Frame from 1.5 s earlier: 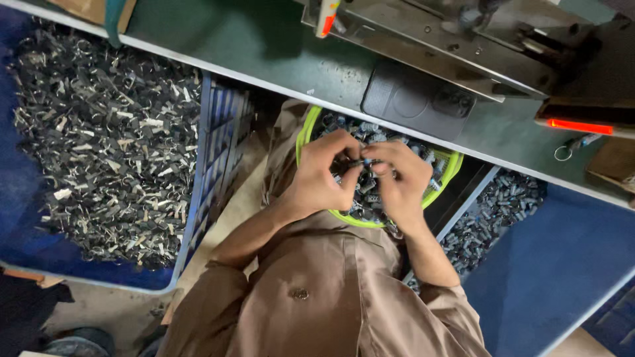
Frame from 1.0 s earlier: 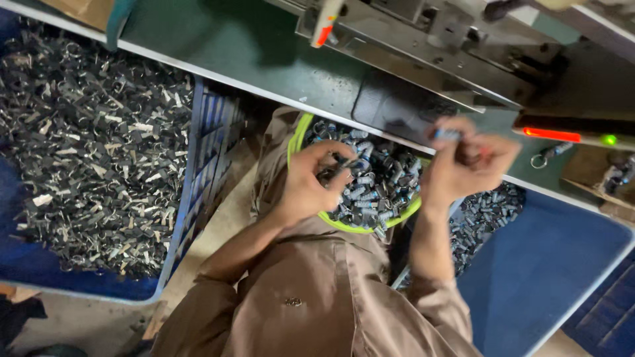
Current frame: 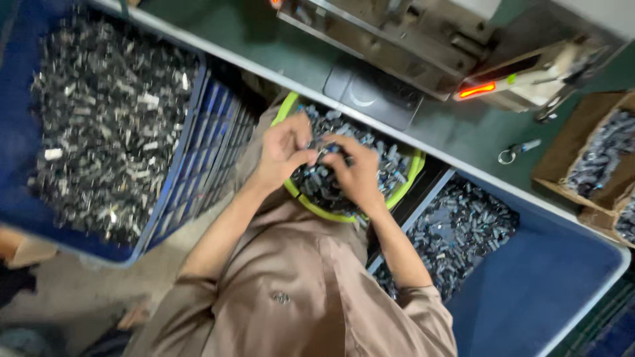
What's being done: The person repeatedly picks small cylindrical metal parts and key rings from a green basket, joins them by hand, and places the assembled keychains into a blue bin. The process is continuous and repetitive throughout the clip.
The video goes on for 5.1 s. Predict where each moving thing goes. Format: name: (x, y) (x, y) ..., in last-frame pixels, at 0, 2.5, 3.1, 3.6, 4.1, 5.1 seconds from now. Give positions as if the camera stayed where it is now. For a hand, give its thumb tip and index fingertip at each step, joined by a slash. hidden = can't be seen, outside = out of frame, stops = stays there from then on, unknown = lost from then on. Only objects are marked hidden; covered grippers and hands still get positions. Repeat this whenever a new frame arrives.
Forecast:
left hand: (318, 155)/(305, 141) outside (335, 178)/(345, 155) (315, 175)/(316, 160) (315, 168)/(314, 159) (330, 171)/(331, 161)
right hand: (323, 156)/(325, 136) (351, 169)/(353, 167) outside unknown

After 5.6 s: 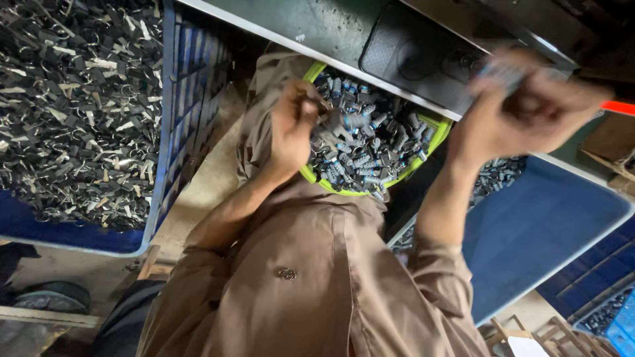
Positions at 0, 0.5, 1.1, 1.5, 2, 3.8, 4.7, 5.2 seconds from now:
grey cylinder with blue band: hidden hidden (371, 129) (433, 113) hidden hidden hidden hidden
bunch of black tabs with key rings: (325, 117) (327, 130) (331, 135) (322, 129) hidden hidden hidden (304, 133)
left hand: (313, 99)/(316, 99) (327, 121)/(327, 120) (349, 144)/(348, 127) (336, 138)/(336, 129) (336, 159)/(327, 151) (341, 113)/(330, 103) (359, 142)/(361, 132) (320, 135)/(315, 127)
right hand: (502, 67)/(539, 83) (505, 66)/(494, 71) (365, 131)/(394, 129) (443, 102)/(472, 103) (487, 57)/(493, 37) (514, 45)/(522, 34) (374, 137)/(396, 137) unknown

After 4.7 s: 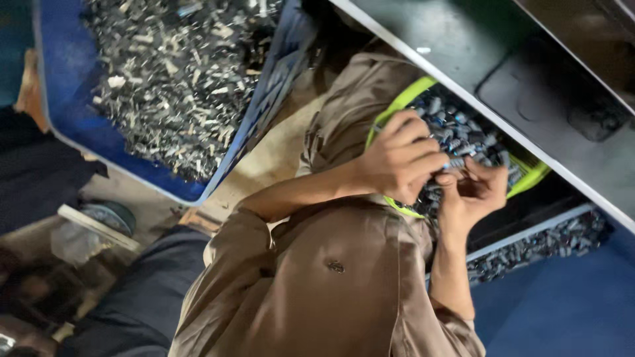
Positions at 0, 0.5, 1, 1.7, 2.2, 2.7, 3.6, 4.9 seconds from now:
bunch of black tabs with key rings: hidden (381, 141) (406, 158) (410, 163) (401, 147) (368, 130) (400, 142) hidden
left hand: (437, 167)/(444, 157) (396, 147)/(395, 138) (405, 154)/(402, 145) (424, 159)/(429, 162) (405, 158)/(400, 138) (374, 131)/(364, 120) (410, 143)/(413, 130) (391, 137)/(392, 134)

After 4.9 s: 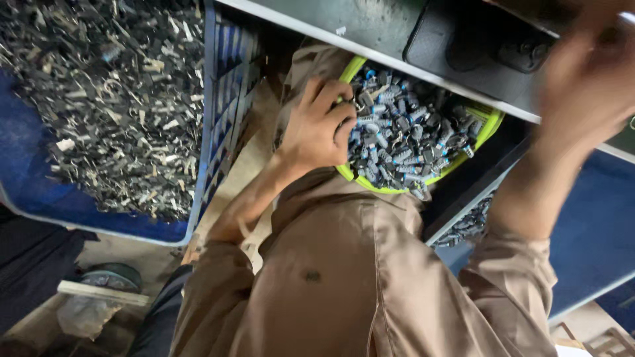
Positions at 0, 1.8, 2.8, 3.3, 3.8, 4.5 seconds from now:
grey cylinder with blue band: hidden (399, 129) (503, 101) hidden hidden hidden
bunch of black tabs with key rings: hidden (365, 130) (322, 108) (324, 110) (329, 121) (325, 126)
left hand: (349, 122)/(348, 118) (382, 131)/(378, 124) (326, 115)/(313, 103) (315, 115)/(308, 109) (314, 123)/(314, 130) (332, 116)/(336, 107)
right hand: (510, 53)/(535, 37) (592, 31)/(579, 24) (512, 92)/(530, 105) outside (346, 116)/(339, 84) (348, 126)/(352, 112)

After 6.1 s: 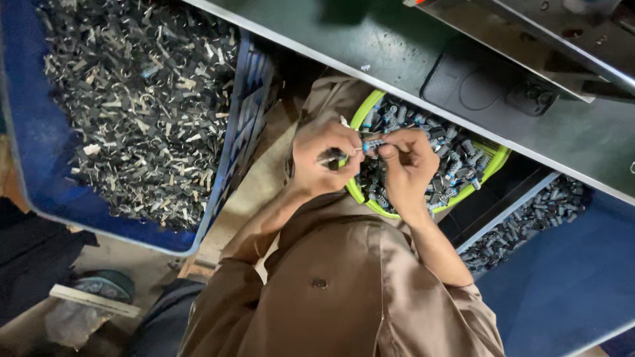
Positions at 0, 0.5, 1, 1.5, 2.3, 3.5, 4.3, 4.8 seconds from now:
grey cylinder with blue band: (373, 145) (457, 148) hidden hidden hidden hidden hidden hidden
grey cylinder with blue band: hidden hidden hidden hidden hidden hidden (371, 154) (586, 94)
bunch of black tabs with key rings: (335, 156) (304, 141) (334, 151) (334, 142) (350, 148) (338, 150) (342, 159) (335, 147)
left hand: (360, 152)/(350, 150) (319, 134)/(314, 126) (348, 141)/(345, 137) (344, 135)/(345, 126) (358, 142)/(360, 137) (352, 159)/(349, 147) (358, 157)/(355, 151) (325, 166)/(347, 150)
right hand: (382, 144)/(391, 140) (466, 137)/(494, 148) (609, 23)/outside (525, 52)/(538, 45) (381, 146)/(387, 140) (567, 66)/(578, 58) (383, 151)/(393, 153) (566, 101)/(584, 90)

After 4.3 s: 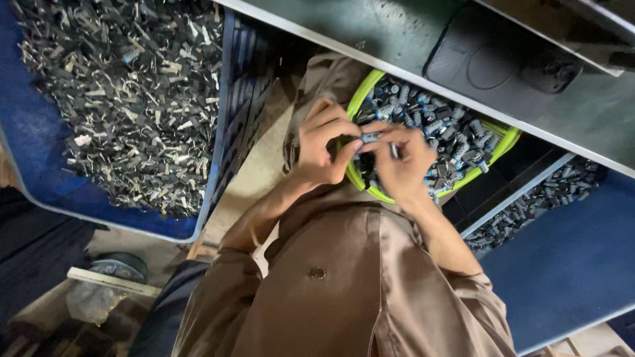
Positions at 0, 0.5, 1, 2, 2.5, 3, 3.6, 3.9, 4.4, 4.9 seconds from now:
grey cylinder with blue band: (371, 137) (613, 65) hidden hidden hidden hidden hidden hidden hidden hidden
bunch of black tabs with key rings: (340, 144) (333, 131) (339, 141) (327, 137) (341, 143) (340, 140) (350, 148) (353, 149) (336, 145) (337, 141)
left hand: (357, 142)/(353, 135) (323, 150)/(346, 134) (355, 143)/(353, 134) (331, 148)/(330, 143) (363, 145)/(363, 126) (360, 142)/(360, 135) (359, 142)/(360, 132) (364, 146)/(362, 139) (347, 143)/(350, 136) (351, 144)/(347, 130)
right hand: (384, 134)/(394, 136) (589, 74)/(610, 61) unknown

